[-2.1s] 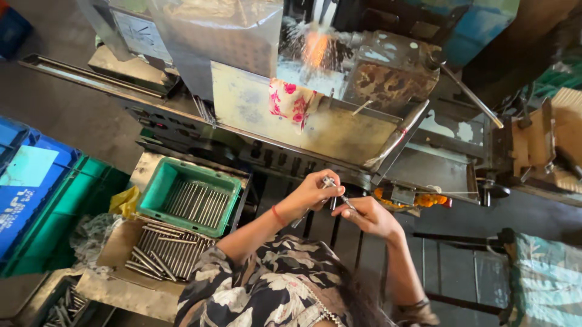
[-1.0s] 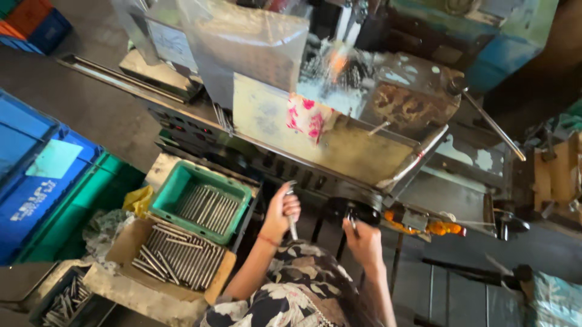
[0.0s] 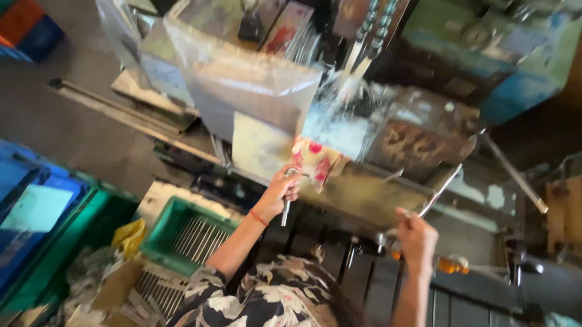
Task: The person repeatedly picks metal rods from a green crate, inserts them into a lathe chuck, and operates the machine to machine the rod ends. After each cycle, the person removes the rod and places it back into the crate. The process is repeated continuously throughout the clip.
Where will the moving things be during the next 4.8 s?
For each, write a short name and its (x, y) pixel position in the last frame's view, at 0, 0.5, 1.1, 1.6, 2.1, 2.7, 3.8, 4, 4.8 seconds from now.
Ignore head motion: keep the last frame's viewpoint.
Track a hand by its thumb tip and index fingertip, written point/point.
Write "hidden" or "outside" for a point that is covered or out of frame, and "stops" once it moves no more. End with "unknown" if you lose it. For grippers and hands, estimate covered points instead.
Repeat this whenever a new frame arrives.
steel rod: (286, 205) (361, 116) (356, 110) (353, 109) (352, 106) (361, 93) (349, 83) stops
ring-shaped steel drive clamp: (291, 174) hidden hidden hidden hidden (348, 75) (333, 77) stops
ring-shaped steel drive clamp: hidden hidden hidden hidden (332, 74) (343, 73) (323, 83) stops
long steel tailstock lever: (514, 173) (506, 164) (503, 164) (502, 165) (502, 167) (506, 164) (505, 164) (502, 165) (510, 170)
left hand: (300, 174)/(297, 169) (362, 77)/(355, 80) (352, 71)/(340, 74) (351, 71)/(340, 74) (353, 77)/(345, 69) (361, 63)/(358, 64) (347, 70)/(330, 67) (347, 70)/(328, 67) (339, 65)/(330, 70)
right hand: (400, 213)/(405, 219) (538, 177)/(547, 192) (543, 185)/(534, 198) (545, 187)/(535, 197) (541, 187)/(531, 202) (552, 185)/(541, 193) (541, 186)/(534, 198) (534, 187)/(528, 202) (532, 231)/(511, 238)

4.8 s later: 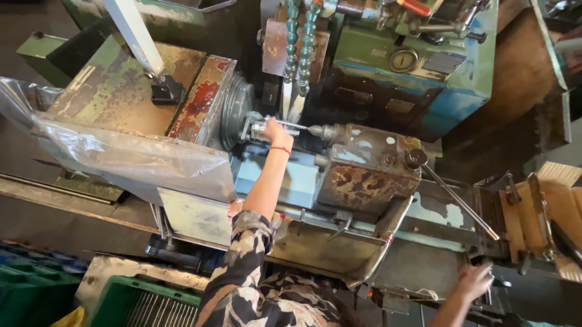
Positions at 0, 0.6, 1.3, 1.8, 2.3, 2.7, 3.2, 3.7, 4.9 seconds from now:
steel rod: (280, 131) (238, 199) (174, 275) (190, 314) (209, 309) outside (220, 318) (166, 284) outside
ring-shaped steel drive clamp: (257, 128) (228, 209) (173, 270) (180, 304) (178, 317) outside outside (134, 301) outside
flat metal snap gauge: hidden hidden (305, 236) (210, 315) outside (223, 326) (218, 324) (278, 289) hidden
left hand: (272, 108)/(264, 113) (242, 209)/(241, 218) (174, 287)/(180, 274) (184, 308)/(183, 296) (168, 304)/(168, 307) (166, 325)/(164, 322) (179, 305)/(178, 323) (124, 291)/(136, 293) (167, 314)/outside
right hand: (492, 255)/(474, 263) (416, 283)/(413, 292) (304, 241)/(302, 239) (203, 316)/(212, 317) outside (217, 325)/outside (215, 326)/(225, 325) (280, 288)/(284, 289) (185, 317)/(182, 315)

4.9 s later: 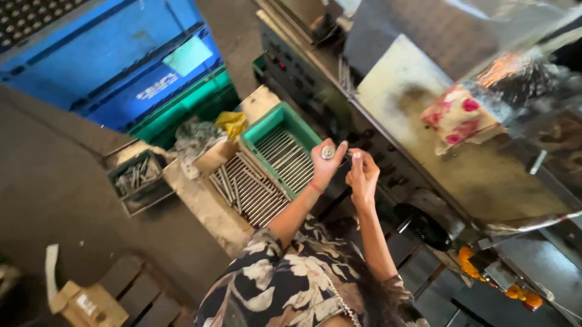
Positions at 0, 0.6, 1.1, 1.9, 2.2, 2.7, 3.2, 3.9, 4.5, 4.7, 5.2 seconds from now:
steel rod: (327, 153) (322, 159) (283, 155) stops
steel rod: hidden hidden hidden (253, 170) (318, 176) (364, 182) (380, 185) (398, 179) (386, 190) (409, 197) (470, 167)
ring-shaped steel drive clamp: (328, 153) (361, 133) (390, 184) (374, 196) (363, 177) (385, 177) (387, 183) (401, 178) (418, 181) (442, 177) (506, 150)
small steel key wrench: hidden hidden hidden hidden hidden hidden (401, 199) (418, 207) (429, 210) (462, 207) (521, 179)
left hand: (347, 143)/(333, 156) (325, 157)/(323, 157) (289, 152)/(291, 151) (261, 167)/(261, 167) (321, 175)/(318, 173) (368, 184)/(365, 189) (394, 195)/(396, 179) (419, 193)/(413, 189) (438, 194)/(432, 191) (466, 188)/(459, 184) (548, 156)/(533, 156)
right hand: (357, 154)/(351, 152) (377, 148)/(376, 147) (403, 200)/(403, 197) (386, 211)/(389, 207) (380, 192)/(382, 187) (403, 198)/(405, 192) (410, 207)/(403, 203) (414, 203)/(421, 199) (423, 213)/(416, 211) (452, 210)/(442, 210) (517, 179)/(501, 191)

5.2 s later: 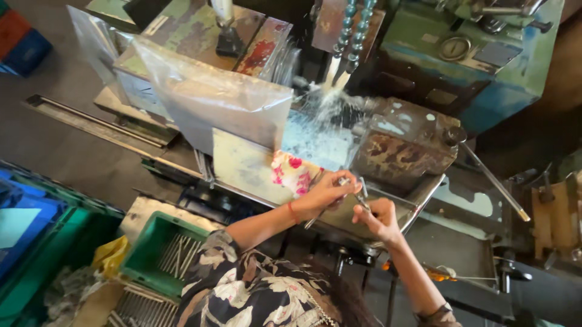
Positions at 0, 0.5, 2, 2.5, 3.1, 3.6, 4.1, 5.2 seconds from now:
steel rod: hidden (331, 89) (325, 96) (332, 95) (279, 227) (229, 236) (225, 235) (235, 234)
steel rod: (320, 213) (335, 120) (331, 93) stops
ring-shaped steel drive clamp: hidden (313, 85) (312, 90) (317, 81) (272, 225) (223, 240) (224, 235) (235, 233)
ring-shaped steel drive clamp: (344, 182) hidden (313, 89) stops
small steel key wrench: (363, 203) hidden hidden hidden (293, 235) hidden hidden hidden
left hand: (359, 186)/(353, 187) (340, 88)/(333, 87) (335, 80)/(316, 76) (328, 67)/(319, 69) (285, 234)/(285, 233) (237, 238)/(235, 240) (235, 230)/(232, 226) (246, 231)/(245, 228)
right hand: (358, 206)/(357, 217) (523, 186)/(523, 202) (524, 198)/(517, 212) (507, 227)/(505, 226) (292, 248)/(294, 239) (349, 259)/(340, 255) (368, 257)/(362, 247) (376, 254)/(371, 256)

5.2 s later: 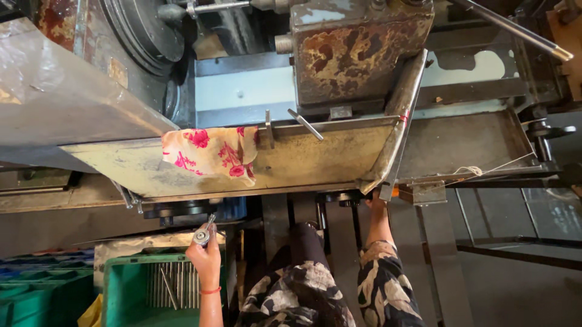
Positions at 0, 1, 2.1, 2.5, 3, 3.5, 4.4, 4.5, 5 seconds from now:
steel rod: (202, 236) (199, 238) (196, 240) (206, 231) (224, 214) (238, 196) (171, 235) (157, 245) (137, 297)
ring-shaped steel drive clamp: (202, 235) (199, 238) (196, 239) (205, 230) (223, 214) (237, 195) (168, 235) (154, 246) (142, 292)
small steel key wrench: hidden hidden hidden hidden hidden hidden (193, 214) (180, 230) hidden
left hand: (212, 228)/(211, 224) (209, 229)/(206, 224) (207, 230)/(205, 227) (217, 224)/(213, 220) (234, 207)/(230, 203) (249, 191)/(245, 188) (182, 229)/(178, 229) (167, 235)/(170, 242) (132, 282)/(135, 300)
right hand: (377, 174)/(374, 177) (395, 177)/(384, 174) (398, 179)/(383, 173) (370, 184)/(354, 176) (371, 183)/(360, 189) (449, 190)/(426, 188) (204, 221)/(199, 223) (188, 226)/(187, 234) (153, 255)/(158, 265)

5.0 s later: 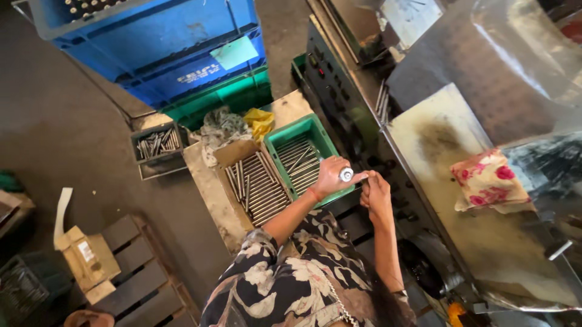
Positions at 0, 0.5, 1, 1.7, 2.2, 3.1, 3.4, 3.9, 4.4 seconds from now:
steel rod: (346, 174) (339, 162) (300, 159) (294, 157) hidden hidden hidden hidden hidden
steel rod: hidden hidden hidden (269, 174) (318, 171) (419, 309) (457, 322) outside outside
ring-shaped steel drive clamp: (346, 174) (341, 155) (396, 181) (377, 196) (357, 192) (422, 308) (454, 309) outside outside
left hand: (362, 170)/(343, 174) (355, 156)/(349, 166) (307, 165)/(306, 167) (277, 162)/(280, 168) (322, 175)/(321, 173) (417, 325)/(432, 316) outside outside outside
right hand: (372, 170)/(362, 174) (361, 155)/(361, 153) (414, 198)/(412, 196) (390, 209)/(390, 207) (373, 207)/(375, 202) (437, 309)/(422, 316) outside outside outside

